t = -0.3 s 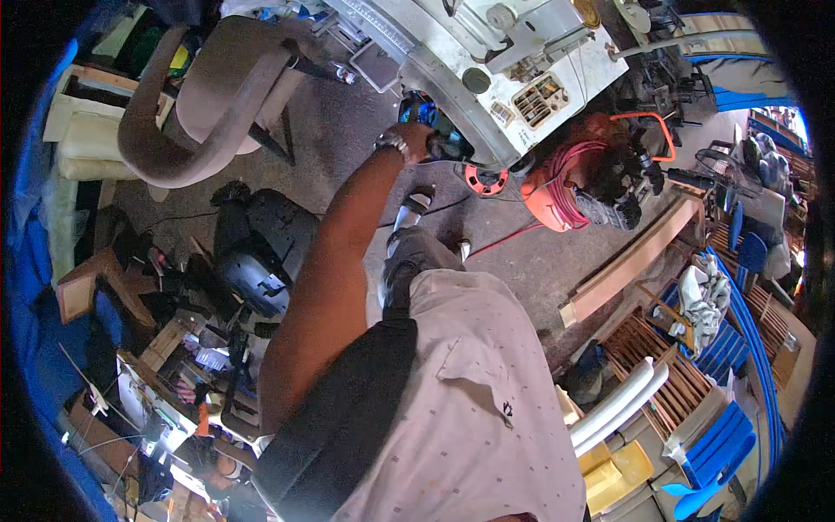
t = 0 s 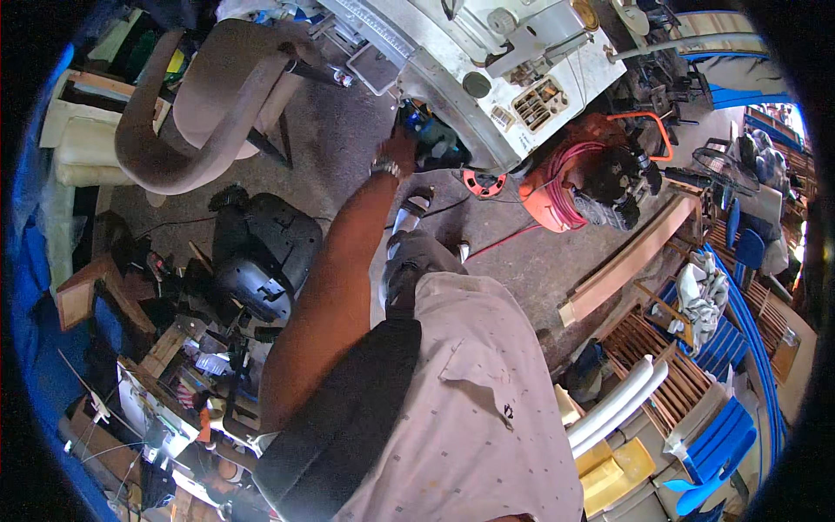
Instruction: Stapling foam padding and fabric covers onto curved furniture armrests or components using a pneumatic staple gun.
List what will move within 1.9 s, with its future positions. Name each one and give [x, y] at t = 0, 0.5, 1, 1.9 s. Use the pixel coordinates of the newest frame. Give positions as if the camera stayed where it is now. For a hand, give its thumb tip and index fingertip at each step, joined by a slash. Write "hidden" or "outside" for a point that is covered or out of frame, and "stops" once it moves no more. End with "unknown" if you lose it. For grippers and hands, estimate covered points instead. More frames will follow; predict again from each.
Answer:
black and teal power tool: [434, 138] [431, 139] [396, 116] [511, 247]
left hand: [409, 159]/[415, 146] [430, 174]/[429, 154] [394, 149]/[394, 132] [524, 245]/[512, 234]
right hand: [522, 327]/[521, 323] [512, 313]/[512, 309] [458, 346]/[459, 341] [496, 346]/[491, 345]

